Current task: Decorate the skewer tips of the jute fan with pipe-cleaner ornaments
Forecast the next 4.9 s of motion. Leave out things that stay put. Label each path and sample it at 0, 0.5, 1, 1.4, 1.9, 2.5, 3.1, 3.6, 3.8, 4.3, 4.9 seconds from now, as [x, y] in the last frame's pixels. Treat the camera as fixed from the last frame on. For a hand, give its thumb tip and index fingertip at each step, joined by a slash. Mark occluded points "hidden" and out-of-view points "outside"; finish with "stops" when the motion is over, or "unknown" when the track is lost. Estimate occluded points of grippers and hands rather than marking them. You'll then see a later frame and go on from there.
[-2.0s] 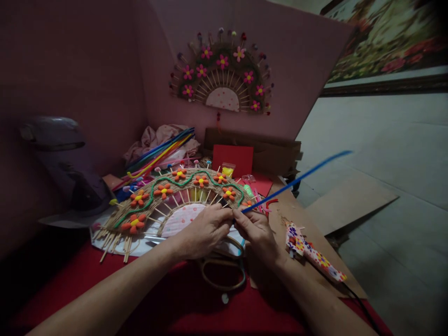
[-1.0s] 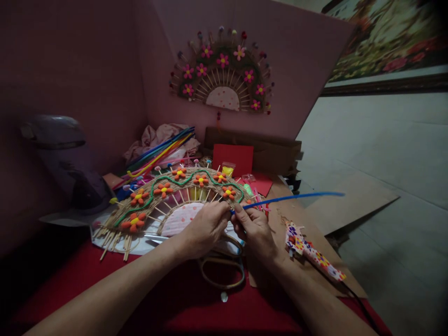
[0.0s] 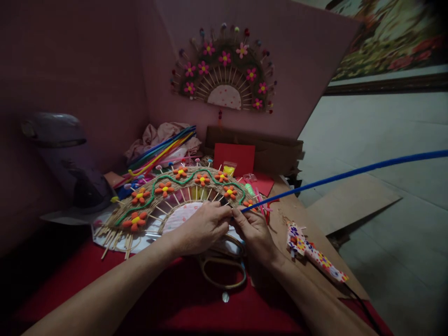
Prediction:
blue pipe cleaner: [318, 183] [287, 193] [287, 217] [238, 215] [281, 223] [285, 223] [286, 223] [282, 226] [284, 224] [286, 222] [289, 220]
left hand: [228, 219]/[228, 227] [231, 208]/[228, 220] [226, 207]/[222, 216] [237, 217]/[232, 227] [231, 211]/[230, 217] [229, 213]/[230, 220] [230, 214]/[230, 222] [228, 216]/[229, 222] [231, 212]/[231, 216] [238, 210]/[230, 212] [231, 211]/[229, 213]
right hand: [234, 209]/[235, 227] [241, 213]/[238, 224] [238, 214]/[234, 211] [241, 214]/[238, 213] [237, 223]/[231, 224] [236, 217]/[232, 215] [236, 218]/[231, 218] [235, 219]/[235, 224] [236, 216]/[235, 221] [236, 215]/[234, 216] [237, 216]/[234, 215]

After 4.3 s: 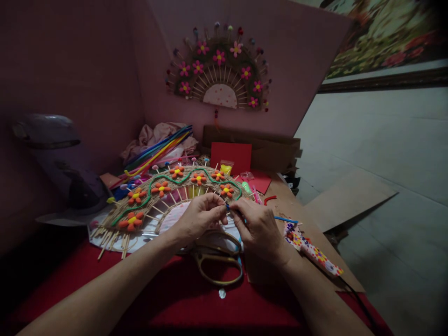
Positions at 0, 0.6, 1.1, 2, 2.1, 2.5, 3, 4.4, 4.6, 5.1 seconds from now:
left hand: [233, 207]/[225, 210] [226, 209]/[225, 211] [222, 212]/[223, 216] [226, 206]/[224, 208] [227, 205]/[224, 208] [229, 202]/[220, 209] [227, 202]/[220, 208] [228, 207]/[223, 208] [227, 207]/[221, 209] [230, 215]/[228, 214]

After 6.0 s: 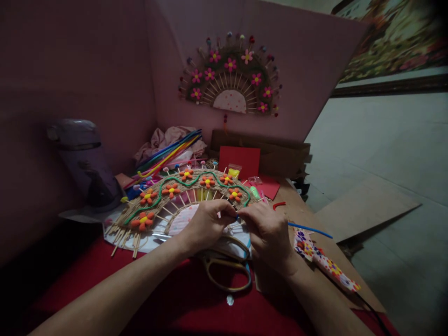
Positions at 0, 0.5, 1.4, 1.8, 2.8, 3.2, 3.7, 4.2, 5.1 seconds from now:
blue pipe cleaner: [293, 225] [292, 225] [284, 227] [289, 230] [235, 215] [238, 215] stops
left hand: [232, 220]/[237, 219] [233, 222]/[234, 222] [237, 216]/[229, 216] [241, 221]/[235, 221] stops
right hand: [244, 218]/[238, 217] [242, 218]/[237, 218] [238, 226]/[234, 230] [243, 218]/[240, 222] [238, 219]/[236, 226] [240, 222]/[238, 227] [242, 218]/[241, 225] [242, 218]/[243, 226] [243, 222]/[240, 227]

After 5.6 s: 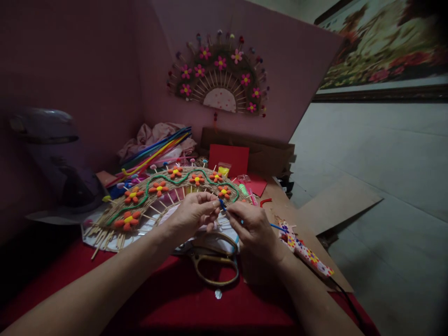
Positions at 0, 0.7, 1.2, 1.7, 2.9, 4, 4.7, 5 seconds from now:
blue pipe cleaner: [223, 205] [226, 211] [225, 212] [226, 210] [226, 218] [228, 212] stops
left hand: [226, 203]/[218, 207] [231, 211]/[223, 212] [224, 212]/[226, 212] [226, 213]/[226, 213] [222, 224]/[218, 235] [224, 218]/[223, 227] [224, 217]/[223, 227] [225, 214]/[226, 219]
right hand: [228, 216]/[226, 220] [229, 214]/[225, 217] [228, 217]/[224, 221] [228, 215]/[225, 219] [231, 225]/[228, 226] [232, 218]/[233, 224] stops

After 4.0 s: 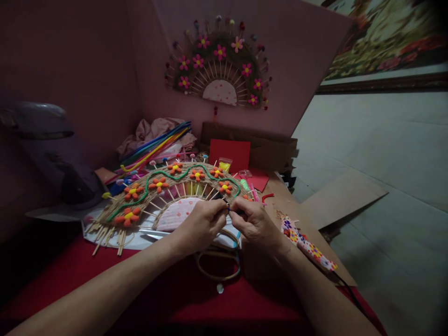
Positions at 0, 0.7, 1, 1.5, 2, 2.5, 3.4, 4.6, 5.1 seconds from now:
left hand: [225, 213]/[224, 223] [225, 213]/[224, 223] [226, 210]/[227, 214] [228, 211]/[225, 213] [228, 212]/[225, 214] [228, 203]/[221, 207] [229, 207]/[223, 207] [224, 212]/[224, 210] [226, 208]/[227, 206]
right hand: [232, 214]/[234, 220] [232, 216]/[232, 222] [233, 214]/[233, 218] [233, 214]/[233, 219] [231, 213]/[230, 214] [230, 213]/[225, 215] [228, 213]/[223, 217] [225, 214]/[222, 222] [229, 212]/[225, 217]

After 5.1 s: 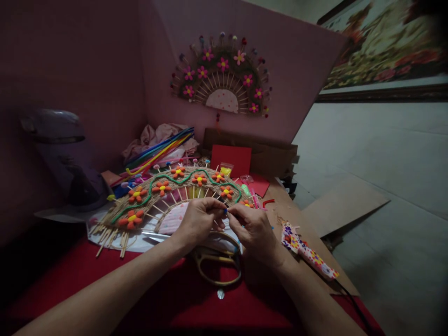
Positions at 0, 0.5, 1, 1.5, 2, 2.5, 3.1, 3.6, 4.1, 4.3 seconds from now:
blue pipe cleaner: [225, 212] [229, 212] [228, 209] [230, 215] [229, 209] [227, 209] [227, 206] [229, 205] [230, 191] [222, 179]
left hand: [228, 211]/[229, 210] [231, 213]/[227, 214] [231, 208]/[225, 212] [231, 217]/[227, 219] [231, 209]/[226, 212] [229, 211]/[229, 212] [233, 205]/[228, 207] [231, 206]/[228, 209] [219, 189]/[214, 194] [211, 183]/[206, 190]
right hand: [230, 215]/[226, 220] [233, 214]/[229, 217] [232, 212]/[229, 215] [233, 212]/[230, 215] [231, 215]/[228, 219] [231, 216]/[227, 218] [231, 211]/[225, 213] [231, 211]/[228, 218] [246, 209]/[243, 193] [231, 225]/[227, 220]

